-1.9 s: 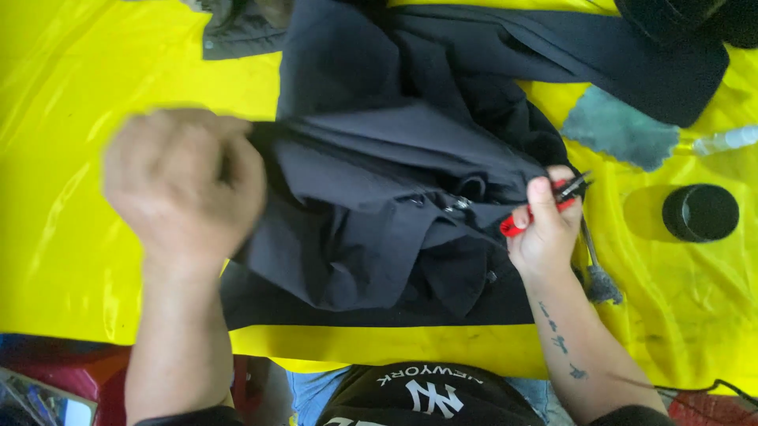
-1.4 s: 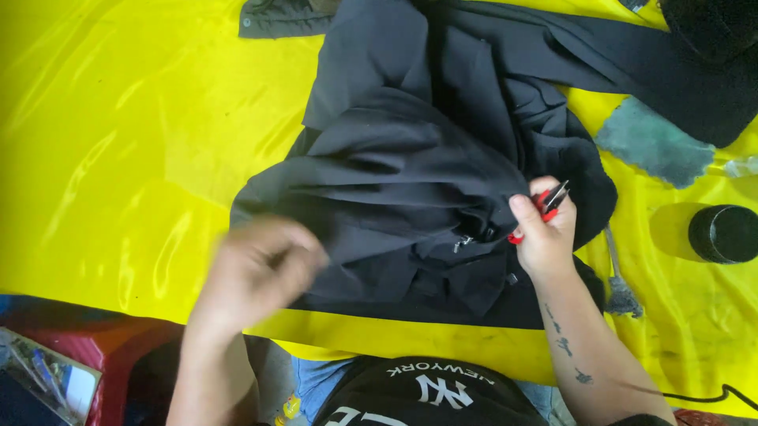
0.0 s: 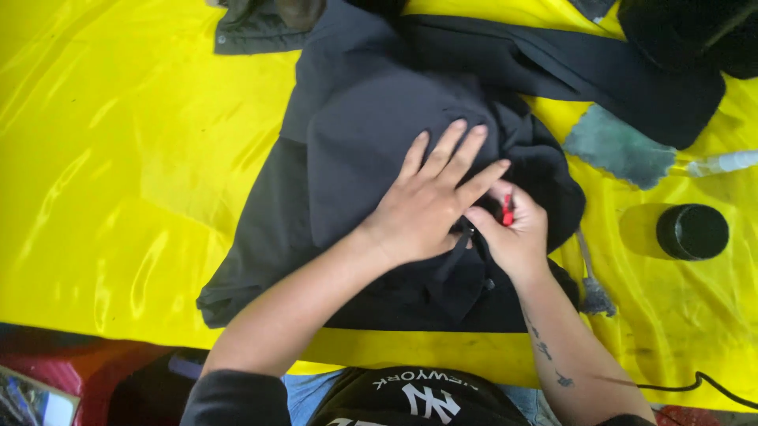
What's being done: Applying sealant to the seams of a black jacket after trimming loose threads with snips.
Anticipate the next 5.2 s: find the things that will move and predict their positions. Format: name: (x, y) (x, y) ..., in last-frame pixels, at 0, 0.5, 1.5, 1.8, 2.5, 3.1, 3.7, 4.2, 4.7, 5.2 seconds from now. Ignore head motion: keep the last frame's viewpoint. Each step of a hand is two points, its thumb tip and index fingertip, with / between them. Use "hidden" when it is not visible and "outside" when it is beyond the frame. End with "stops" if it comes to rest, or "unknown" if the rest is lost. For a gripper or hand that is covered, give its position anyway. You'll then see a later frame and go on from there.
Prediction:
red thread snips: (507, 211) (531, 202) (525, 218) (530, 215) (530, 212) (503, 218) (502, 216) (501, 216) (507, 262) (429, 247)
left hand: (459, 232)/(507, 161) (475, 261)/(495, 230) (405, 253)/(388, 223) (464, 227)/(470, 189) (454, 202)/(443, 190) (408, 241)/(411, 227) (416, 247)/(415, 232) (420, 237)/(415, 236) (414, 205)/(413, 202) (406, 201)/(408, 198)
right hand: (469, 206)/(483, 179) (500, 189)/(501, 190) (491, 215)/(496, 210) (498, 210)/(501, 206) (501, 201)/(503, 199) (473, 211)/(476, 210) (469, 211)/(473, 209) (467, 212)/(473, 210) (510, 254)/(490, 239) (415, 250)/(416, 247)

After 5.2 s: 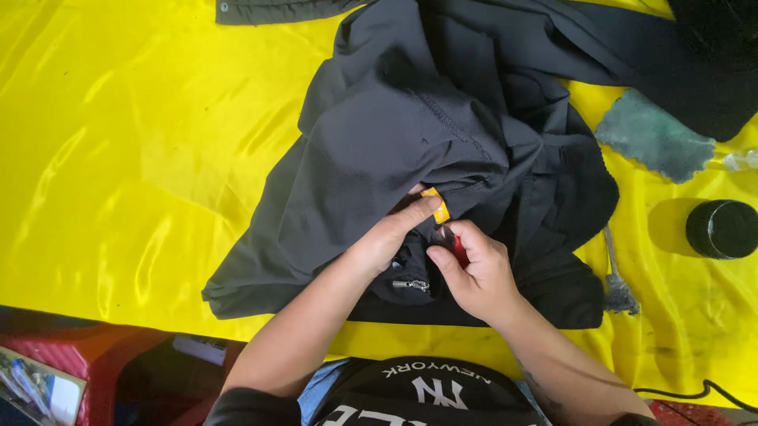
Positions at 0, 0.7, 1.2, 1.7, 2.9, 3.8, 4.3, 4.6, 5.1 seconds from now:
black jacket: (426, 163) (428, 164) (428, 165) (428, 166) (428, 165) (430, 166) (425, 166) (419, 176) (415, 179)
red thread snips: (454, 244) (455, 244) (454, 244) (454, 244) (456, 245) (491, 252) (483, 243) (481, 243) (461, 251)
left hand: (429, 194)/(430, 190) (429, 202)/(432, 192) (432, 203)/(434, 195) (431, 204)/(434, 194) (425, 204)/(427, 192) (443, 231)/(438, 218) (436, 232)/(439, 220) (430, 222)/(430, 208) (332, 155)/(360, 190)
right hand: (438, 247)/(438, 244) (441, 244)/(438, 246) (442, 243)/(438, 243) (440, 242)/(439, 244) (447, 242)/(437, 247) (456, 238)/(463, 237) (449, 237)/(455, 232) (451, 238)/(457, 231) (433, 250)/(450, 248)

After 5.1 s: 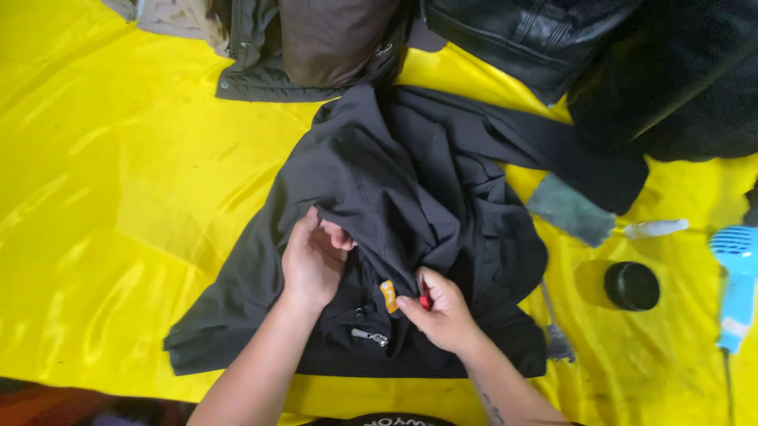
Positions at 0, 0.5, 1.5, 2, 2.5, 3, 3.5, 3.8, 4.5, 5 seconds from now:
black jacket: (385, 234) (378, 235) (371, 222) (376, 225) stops
red thread snips: (424, 299) (428, 297) (427, 278) (421, 281) (436, 281) (431, 281) (420, 271) (434, 280) (426, 308) (425, 286)
left hand: (314, 211)/(337, 242) (320, 240)/(318, 237) (378, 276)/(380, 241) (387, 270)/(388, 246) (381, 277)/(387, 261) (393, 274)/(390, 242) (385, 261)/(380, 234) (396, 271)/(393, 244) (382, 260)/(381, 234) (391, 260)/(384, 231)
right hand: (400, 299)/(415, 296) (400, 299)/(407, 290) (398, 261)/(408, 247) (387, 267)/(399, 254) (431, 255)/(419, 258) (409, 268)/(409, 256) (404, 275)/(413, 258) (400, 278)/(413, 257) (394, 292)/(406, 288) (398, 270)/(400, 264)

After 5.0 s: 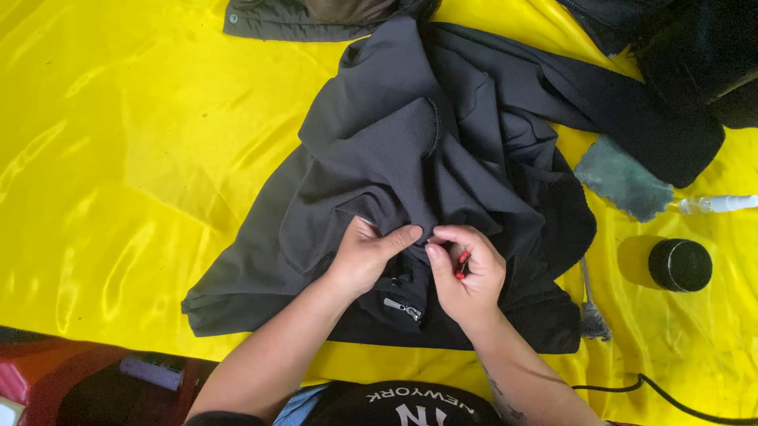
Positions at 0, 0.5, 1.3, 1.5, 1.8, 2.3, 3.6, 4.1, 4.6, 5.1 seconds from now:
red thread snips: (462, 263) (461, 262) (442, 252) (443, 252) (444, 251) (444, 251) (483, 246) (475, 236) (483, 243) (475, 255)
left hand: (420, 231)/(412, 198) (425, 221)/(418, 207) (412, 222)/(403, 228) (415, 222)/(406, 229) (421, 218)/(412, 232) (421, 221)/(413, 231) (358, 191)/(346, 172) (372, 221)/(386, 202) (385, 214)/(379, 183) (426, 249)/(439, 234)
right hand: (432, 244)/(434, 237) (454, 241)/(450, 241) (419, 254)/(433, 233) (421, 253)/(434, 231) (422, 253)/(433, 233) (426, 250)/(436, 235) (478, 205)/(468, 215) (437, 231)/(448, 207) (457, 231)/(461, 220) (442, 241)/(451, 220)

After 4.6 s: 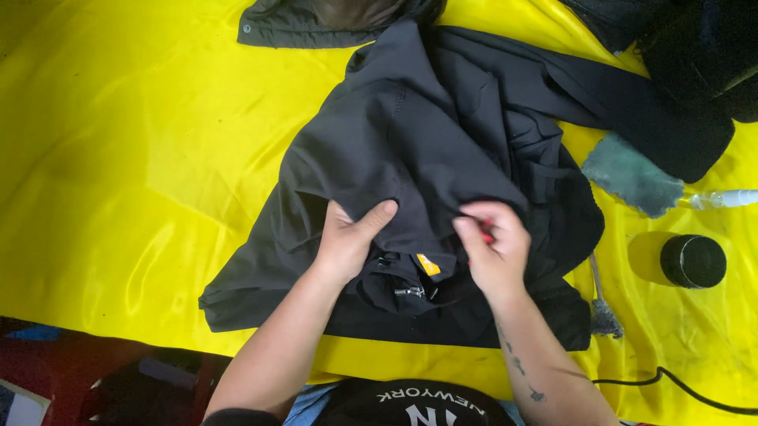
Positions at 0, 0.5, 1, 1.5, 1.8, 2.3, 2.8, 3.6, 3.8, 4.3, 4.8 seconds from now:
black jacket: (419, 189) (421, 180) (419, 185) (422, 181) (422, 180) (423, 181) (422, 184) (414, 188) (420, 185) (423, 188) (448, 188)
red thread snips: (486, 234) (476, 244) (469, 243) (470, 235) (471, 230) (462, 242) (464, 239) (439, 248) (435, 255) (426, 252) (474, 261)
left hand: (389, 206)/(382, 177) (429, 240)/(442, 225) (427, 230)/(425, 213) (410, 203)/(406, 184) (399, 193)/(398, 177) (372, 180)/(383, 179) (407, 205)/(417, 201) (259, 175)/(252, 147) (234, 186)/(229, 174) (237, 217)/(245, 221) (465, 166)/(421, 203)
right hand: (460, 222)/(464, 211) (445, 231)/(453, 212) (436, 230)/(442, 231) (444, 220)/(444, 228) (454, 226)/(459, 217) (456, 225)/(460, 207) (458, 225)/(459, 207) (416, 247)/(414, 215) (403, 265)/(404, 224) (404, 263)/(401, 233) (452, 265)/(463, 225)

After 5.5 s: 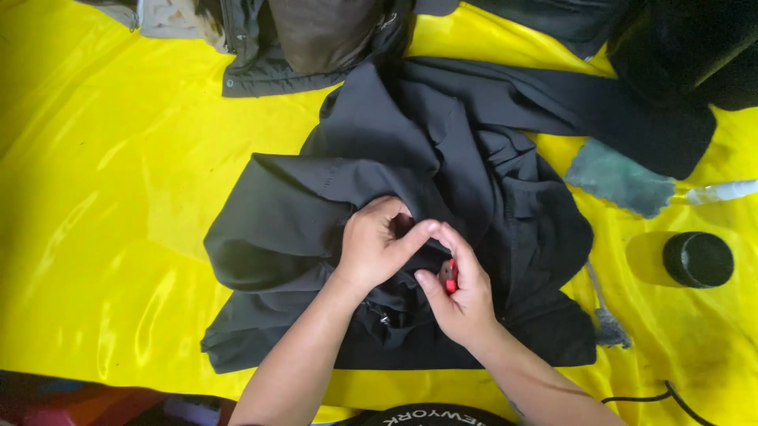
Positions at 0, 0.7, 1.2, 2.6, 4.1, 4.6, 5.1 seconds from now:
red thread snips: (450, 276) (440, 281) (438, 281) (463, 264) (441, 261) stops
left hand: (429, 219)/(412, 226) (406, 219)/(406, 217) (396, 228)/(404, 213) (416, 237)/(414, 230) (424, 239)/(430, 237) stops
right hand: (423, 270)/(447, 223) (410, 281)/(414, 251) (410, 279)/(413, 251) (427, 277)/(434, 251) (425, 263)/(430, 239) stops

